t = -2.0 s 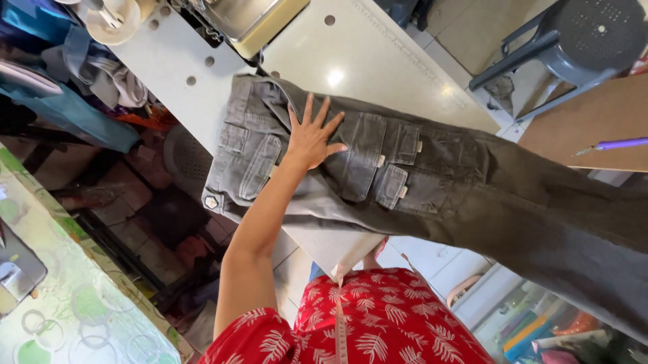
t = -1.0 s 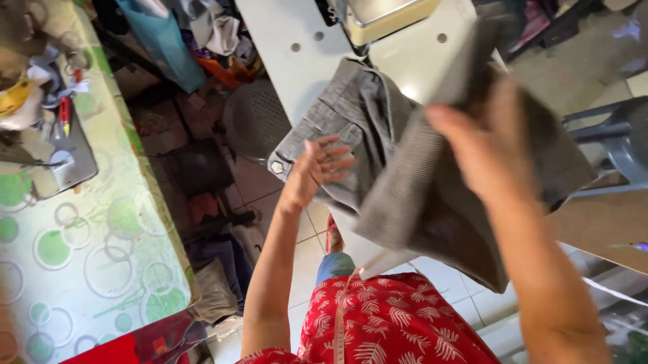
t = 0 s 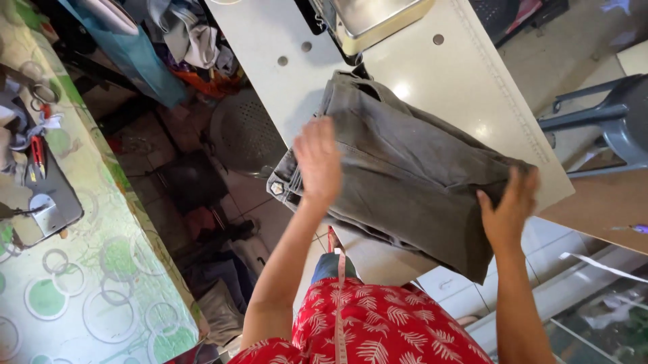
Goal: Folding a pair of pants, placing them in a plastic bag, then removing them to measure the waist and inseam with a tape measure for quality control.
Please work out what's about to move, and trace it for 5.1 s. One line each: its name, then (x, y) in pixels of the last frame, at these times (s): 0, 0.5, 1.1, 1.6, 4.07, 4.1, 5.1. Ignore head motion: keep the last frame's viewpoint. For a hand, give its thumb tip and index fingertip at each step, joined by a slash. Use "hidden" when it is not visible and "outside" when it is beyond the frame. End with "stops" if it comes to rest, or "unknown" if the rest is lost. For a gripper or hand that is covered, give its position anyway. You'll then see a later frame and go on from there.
gray cargo pants: (410, 177) (410, 182) (403, 187) (383, 220) (397, 189) stops
translucent white plastic bag: hidden hidden hidden hidden outside outside (560, 350)
left hand: (342, 150)/(332, 121) (436, 166)/(436, 128) (387, 256)/(388, 230) (350, 273)/(352, 252) outside outside (452, 361)/(462, 320)
right hand: (483, 193)/(514, 169) (484, 229)/(485, 230) (434, 291)/(442, 270) (445, 248)/(428, 207) unknown

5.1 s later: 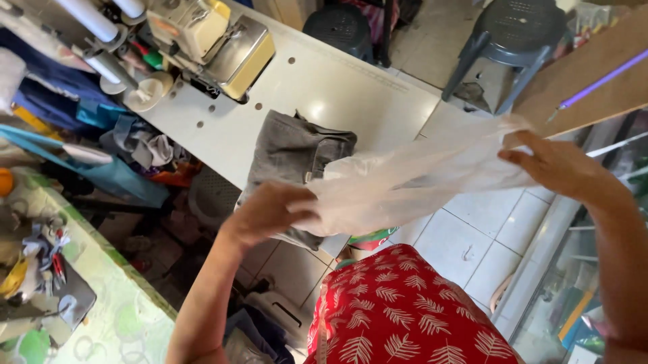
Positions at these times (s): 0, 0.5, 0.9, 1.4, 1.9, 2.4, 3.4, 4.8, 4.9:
gray cargo pants: (294, 167) (294, 167) (294, 167) (294, 167) (301, 176) (321, 188) (354, 121) (307, 128) (303, 126)
translucent white plastic bag: (405, 182) (251, 118) (248, 148) (235, 161) (131, 210) (189, 220) (229, 171) (228, 155) (226, 152)
left hand: (311, 218)/(317, 193) (218, 191)/(185, 168) (223, 192)/(222, 187) (177, 183)/(181, 165) (109, 234)/(110, 224) (158, 248)/(139, 229) (225, 170)/(221, 132) (264, 218)/(261, 209) (257, 219)/(254, 210)
right hand: (504, 163)/(503, 148) (351, 154)/(343, 119) (313, 141)/(301, 111) (274, 138)/(258, 136) (284, 181)/(257, 172) (286, 190)/(288, 176) (372, 113)/(361, 106) (311, 101)/(313, 107) (307, 95)/(309, 102)

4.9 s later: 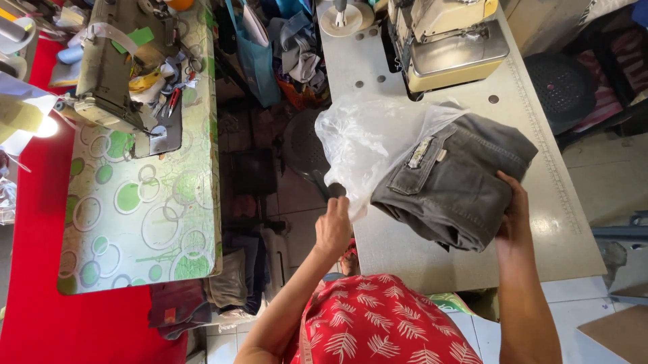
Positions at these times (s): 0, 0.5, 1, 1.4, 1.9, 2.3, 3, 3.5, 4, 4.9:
gray cargo pants: (456, 180) (456, 178) (458, 170) (464, 206) (454, 231) (457, 233) (434, 246) (440, 240) (441, 223) (414, 199)
translucent white plastic bag: (370, 142) (370, 136) (371, 138) (371, 202) (366, 231) (372, 217) (381, 201) (398, 193) (401, 190) (383, 156)
left hand: (343, 218)/(347, 209) (337, 197)/(349, 188) (385, 216)/(389, 212) (446, 288)/(440, 287) (423, 161)/(419, 161) (451, 133)/(455, 132) (548, 186)/(567, 185) (539, 222)/(544, 230) (414, 184)/(406, 164) (330, 175)/(350, 171)
right hand: (495, 167)/(485, 167) (497, 166)/(492, 162) (490, 158)/(481, 158) (493, 189)/(485, 194) (481, 219)/(478, 217) (481, 231)/(477, 214) (441, 239)/(446, 210) (441, 227)/(448, 200) (481, 228)/(471, 228) (454, 209)/(450, 200)

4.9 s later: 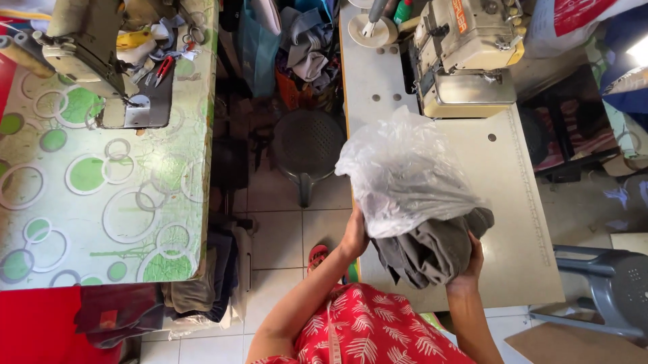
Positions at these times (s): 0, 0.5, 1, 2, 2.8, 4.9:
gray cargo pants: (425, 222) (455, 214) (428, 223) (412, 234) (427, 217) (446, 255)
translucent white plastic bag: (407, 177) (425, 187) (411, 193) (409, 219) (424, 211) (467, 275)
left hand: (359, 189)/(371, 187) (392, 241)/(395, 244) (408, 219)/(407, 210) (533, 268)/(539, 265) (387, 256)/(360, 228) (510, 236)/(518, 211)
right hand: (466, 238)/(458, 228) (474, 223)/(467, 220) (441, 227)/(434, 220) (427, 251)/(442, 234) (477, 271)/(512, 264) (614, 288)/(609, 303)

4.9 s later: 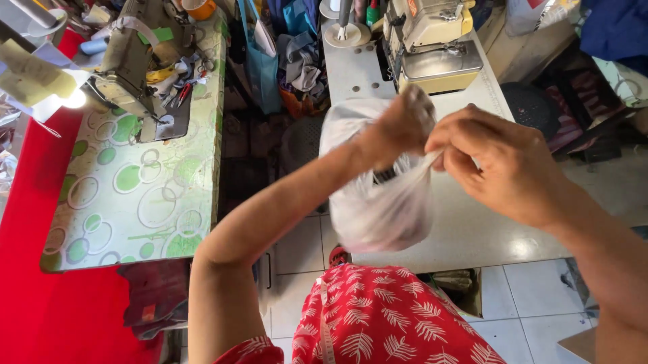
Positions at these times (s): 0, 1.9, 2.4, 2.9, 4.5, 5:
gray cargo pants: (377, 180) (422, 220) (389, 245) (412, 229) (416, 242) (435, 238)
translucent white plastic bag: (377, 180) (413, 225) (375, 251) (399, 232) (405, 243) (425, 236)
left hand: (427, 154)/(438, 136) (404, 177)/(408, 179) (402, 223)/(403, 224) (408, 237)/(401, 225) (426, 252)/(424, 247) (431, 247)/(416, 241)

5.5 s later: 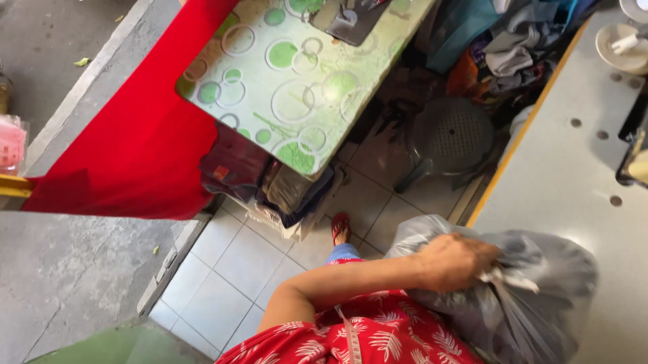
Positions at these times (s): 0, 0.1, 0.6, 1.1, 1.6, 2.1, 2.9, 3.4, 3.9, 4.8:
gray cargo pants: (506, 288) (468, 249) (315, 110) (297, 98) (293, 91) stops
translucent white plastic bag: (501, 283) (468, 246) (314, 109) (300, 96) (294, 87) stops
left hand: (490, 271)/(485, 265) (445, 229)/(449, 212) (276, 76)/(268, 62) (315, 81)/(303, 56) (318, 84)/(307, 58) (308, 75)/(299, 52) outside outside outside outside
right hand: (627, 264)/(635, 245) (587, 206)/(591, 187) (369, 91)/(377, 85) (321, 80)/(318, 61) (327, 71)/(320, 52) (333, 62)/(322, 45) outside outside outside outside

